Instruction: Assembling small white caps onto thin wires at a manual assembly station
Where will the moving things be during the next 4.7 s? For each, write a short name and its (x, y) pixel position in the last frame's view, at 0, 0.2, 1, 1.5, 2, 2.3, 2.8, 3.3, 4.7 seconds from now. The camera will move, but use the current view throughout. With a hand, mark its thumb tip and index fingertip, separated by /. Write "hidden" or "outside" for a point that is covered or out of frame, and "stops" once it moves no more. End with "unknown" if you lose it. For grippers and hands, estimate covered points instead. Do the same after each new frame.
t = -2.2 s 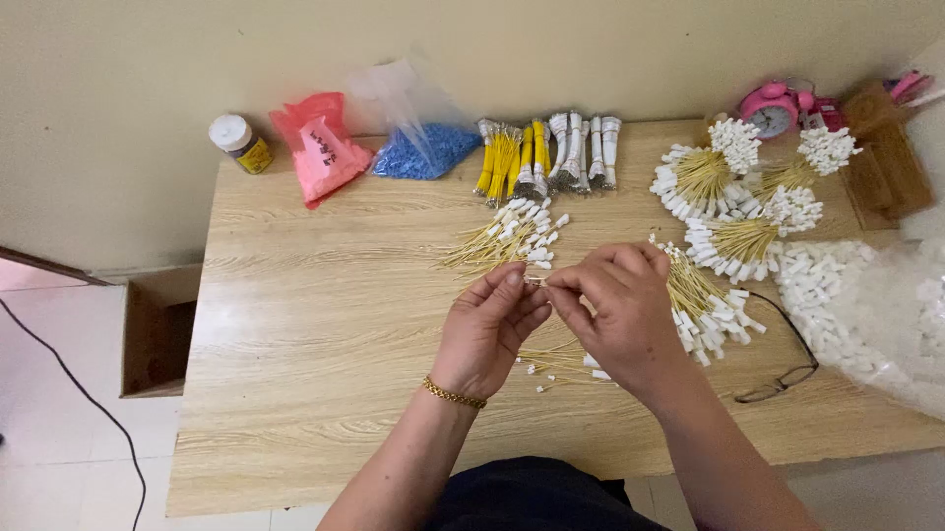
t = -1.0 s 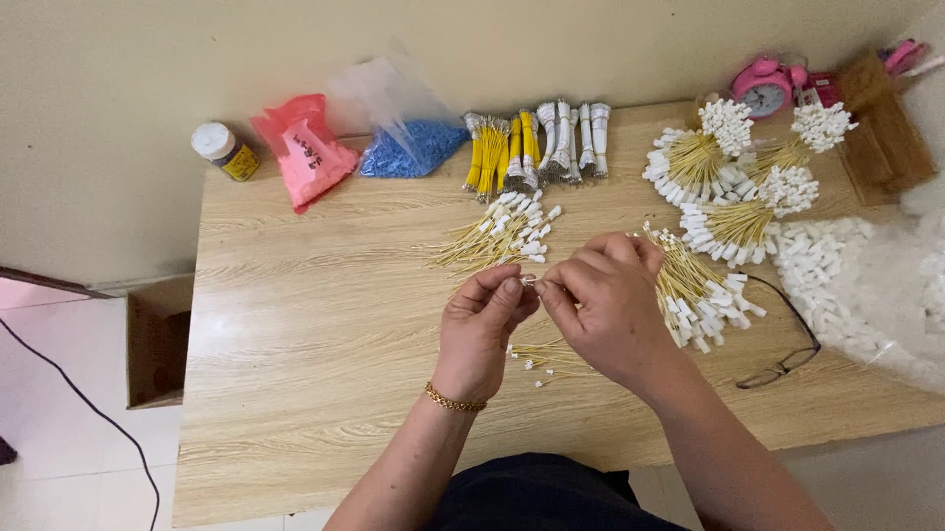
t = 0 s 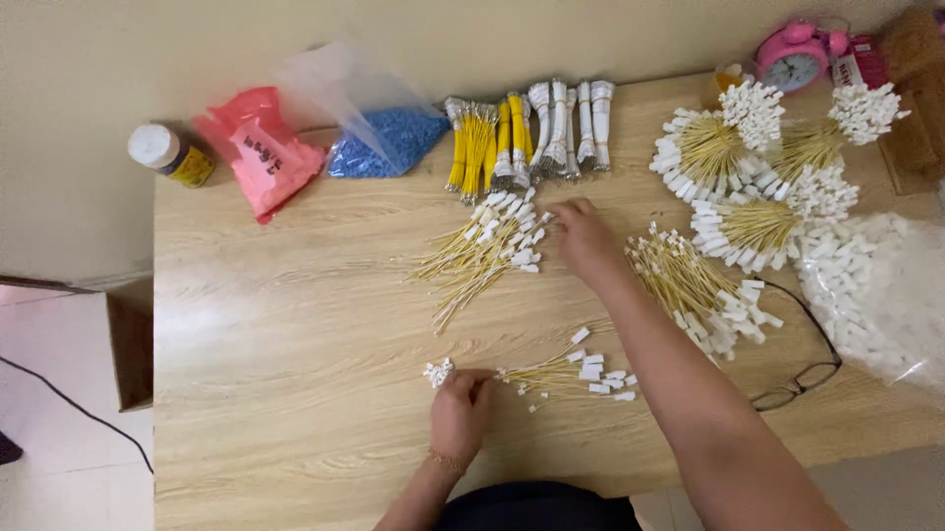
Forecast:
yellow wire with white connector: hidden (516, 232) (555, 325) (519, 394) (551, 356) (555, 356) (540, 374) (512, 398) (515, 371)
small white cap: hidden hidden hidden hidden hidden hidden (440, 326) (467, 344) (471, 337)
left hand: (488, 382)/(492, 375) (480, 381)/(487, 371) (473, 343)/(480, 336) (466, 374)/(472, 369) (457, 360)/(439, 353) (451, 351)/(441, 352) (429, 324)/(439, 322) (449, 342)/(464, 332) (454, 335)/(463, 317)
right hand: (560, 234)/(543, 208) (543, 223)/(536, 211) (633, 313)/(616, 304) (475, 376)/(478, 381) (510, 337)/(513, 336) (507, 340)/(510, 338) (498, 366)/(501, 359) (475, 389)/(481, 392) (467, 385)/(463, 385)

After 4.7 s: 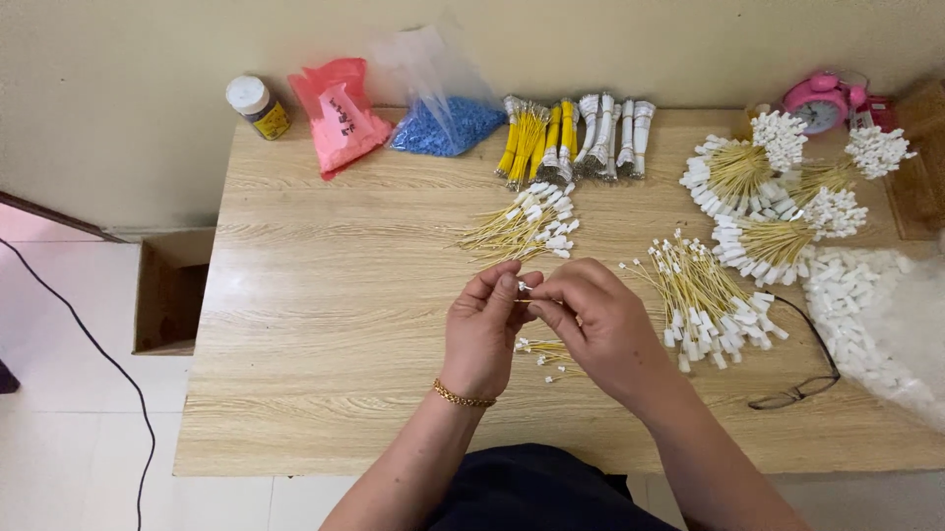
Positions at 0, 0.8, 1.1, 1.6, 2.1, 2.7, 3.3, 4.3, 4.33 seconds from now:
yellow wire with white connector: (567, 302) (599, 291) (600, 288) (601, 288) (595, 291) (571, 322) stops
yellow wire with white connector: hidden hidden hidden hidden hidden hidden (525, 252) (553, 230) (554, 230)
small white cap: (521, 285) (527, 284) (527, 284) (529, 283) (530, 283) (533, 318) stops
left hand: (509, 277)/(517, 265) (514, 280)/(518, 263) (517, 278)/(520, 263) (516, 279)/(520, 262) (516, 280)/(517, 263) (508, 266)/(505, 258) (512, 267)/(511, 254) (560, 239)/(558, 217) (561, 243)/(563, 224)
right hand: (534, 295)/(531, 295) (557, 286)/(553, 300) (558, 286)/(556, 299) (562, 287)/(558, 298) (549, 281)/(547, 293) (544, 329)/(548, 324) (547, 258)/(565, 243) (579, 232)/(579, 233) (580, 235)/(580, 238)

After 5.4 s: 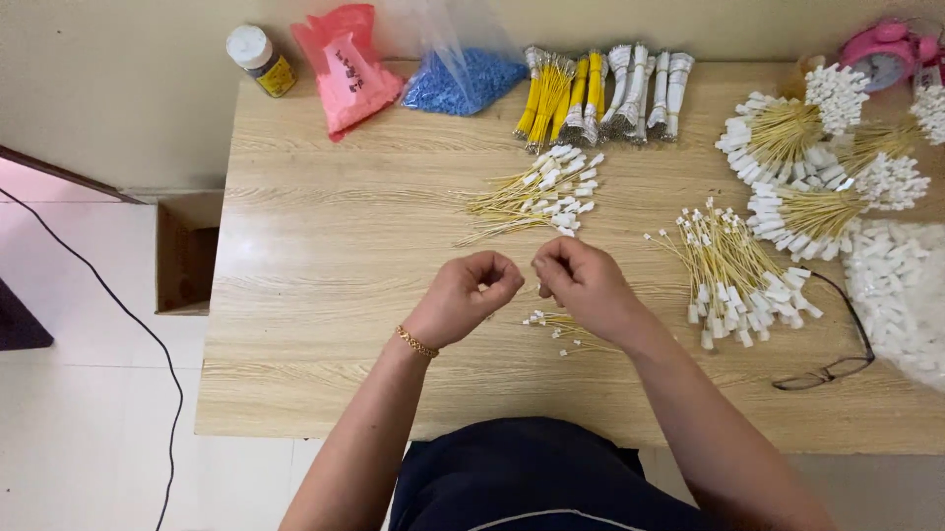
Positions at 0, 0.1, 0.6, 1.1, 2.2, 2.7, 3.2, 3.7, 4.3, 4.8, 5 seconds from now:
yellow wire with white connector: (576, 283) (584, 280) (584, 288) (596, 274) (591, 274) (593, 273) (593, 269) (591, 269) (590, 273) (586, 298) (587, 288)
small white cap: hidden hidden (465, 277) (533, 254) (537, 264) (539, 259) (536, 251) (540, 256) (545, 261) (542, 287) (546, 267)
left hand: (516, 280)/(516, 282) (498, 293)/(493, 272) (464, 287)/(462, 278) (532, 265)/(533, 249) (533, 271)/(535, 258) (535, 266)/(537, 256) (529, 259)/(531, 249) (533, 260)/(536, 252) (539, 264)/(541, 255) (527, 255)/(526, 248) (540, 224)/(540, 214)
right hand: (540, 264)/(537, 266) (549, 255)/(545, 258) (537, 286)/(537, 278) (563, 279)/(569, 274) (560, 275)/(563, 281) (558, 271)/(557, 272) (556, 270)/(564, 274) (561, 264)/(573, 274) (560, 261)/(571, 276) (565, 303)/(572, 301) (560, 293)/(572, 287)

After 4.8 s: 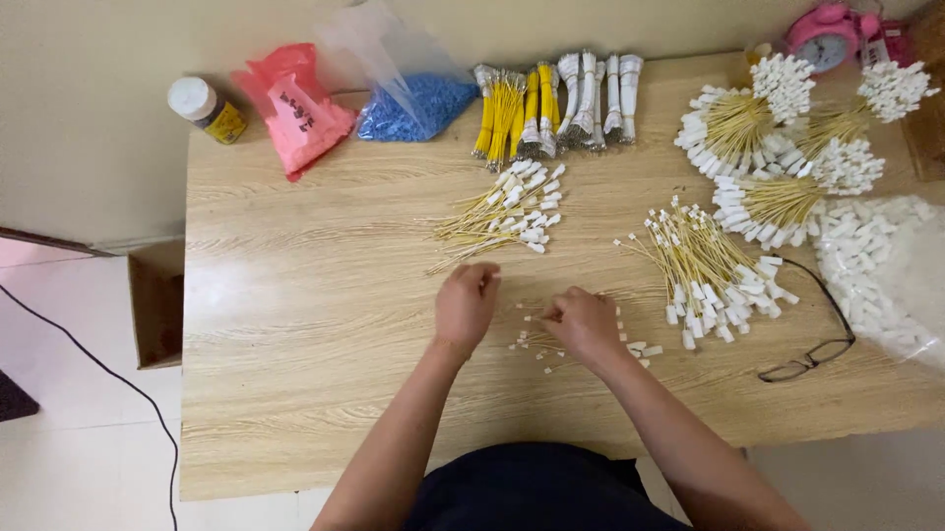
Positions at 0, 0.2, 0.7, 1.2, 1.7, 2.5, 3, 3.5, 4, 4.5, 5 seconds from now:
yellow wire with white connector: hidden hidden (500, 228) (547, 284) (555, 326) (566, 305) (570, 306) (564, 317) (564, 309) stops
small white cap: (520, 305) (522, 284) (521, 304) (521, 304) hidden hidden hidden hidden hidden hidden hidden
small white cap: hidden hidden hidden hidden hidden hidden (467, 283) (510, 287) stops
left hand: (498, 279)/(497, 272) (509, 244)/(508, 235) (521, 240)/(520, 236) (518, 288)/(525, 285) (500, 307)/(500, 308) (474, 328)/(457, 327) (467, 288)/(463, 288) (497, 281)/(506, 276) (494, 282)/(505, 277) (496, 282)/(507, 279) (502, 285)/(509, 280)
right hand: (542, 324)/(549, 321) (536, 313)/(548, 305) (532, 236)/(528, 225) (570, 294)/(558, 276) (510, 306)/(509, 310) (529, 291)/(531, 292) (531, 299)/(531, 292) (530, 307)/(530, 316) (529, 302)/(532, 311) (530, 297)/(533, 310) (523, 304)/(525, 315)

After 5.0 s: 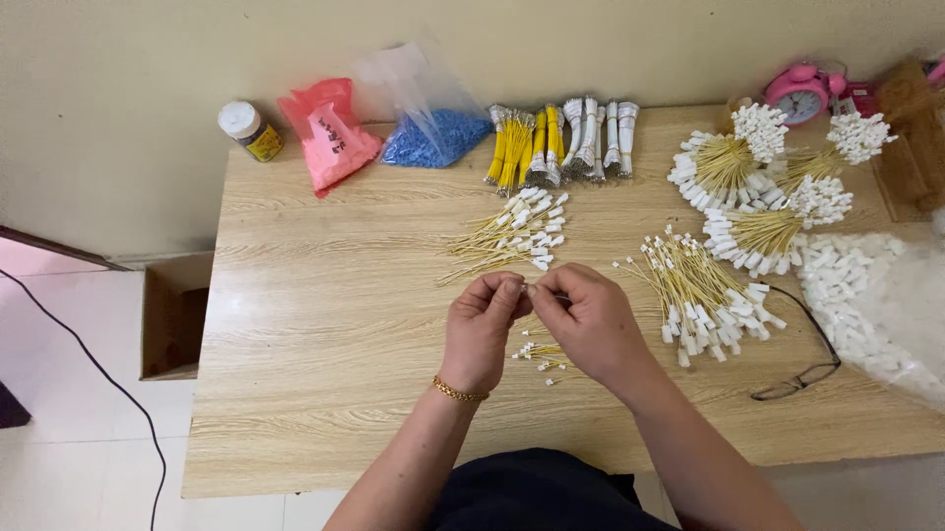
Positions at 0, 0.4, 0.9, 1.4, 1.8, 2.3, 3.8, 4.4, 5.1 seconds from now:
yellow wire with white connector: hidden hidden hidden hidden hidden hidden (554, 279) (550, 308) (567, 309)
small white cap: (523, 286) (519, 286) (523, 286) (521, 289) (521, 290) (524, 292) (517, 332) stops
left hand: (514, 281)/(520, 278) (508, 286)/(513, 287) (514, 280)/(518, 280) (509, 283)/(510, 273) (510, 284)/(510, 274) (516, 290)/(512, 284) (502, 294)/(506, 293) (511, 308)/(508, 307) (475, 335)/(469, 334)
right hand: (535, 290)/(536, 300) (526, 290)/(531, 299) (554, 293)/(539, 286) (538, 291)/(542, 292) (537, 288)/(545, 293) (528, 293)/(535, 300) (596, 281)/(600, 258) (522, 301)/(520, 303) (536, 299)/(537, 302)

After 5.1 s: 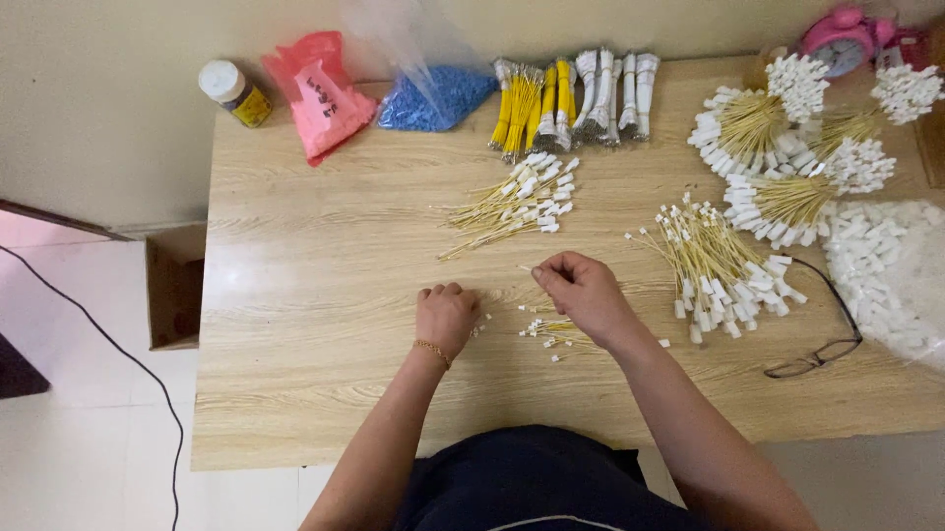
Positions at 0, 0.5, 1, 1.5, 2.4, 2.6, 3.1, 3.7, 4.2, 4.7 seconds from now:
yellow wire with white connector: (573, 285) (575, 288) (576, 284) (574, 278) (573, 279) (571, 280) (589, 260) stops
small white cap: hidden (497, 264) (521, 272) (522, 271) (523, 271) (526, 273) (517, 242) (535, 245) (541, 254) (545, 247)
left hand: (477, 307)/(471, 307) (497, 273)/(497, 259) (513, 274)/(523, 260) (513, 273)/(524, 259) (511, 271)/(522, 260) (518, 273)/(527, 262) (508, 242)/(517, 231) (521, 247)/(531, 234) (530, 253)/(538, 241) (535, 249)/(541, 240)
right hand: (541, 274)/(542, 277) (537, 283)/(536, 277) (542, 275)/(544, 282) (545, 273)/(549, 281) (540, 273)/(547, 281) (535, 280)/(538, 285) (552, 262)/(542, 260) (546, 257)/(551, 266) (555, 265)/(560, 273) (550, 249)/(555, 254)

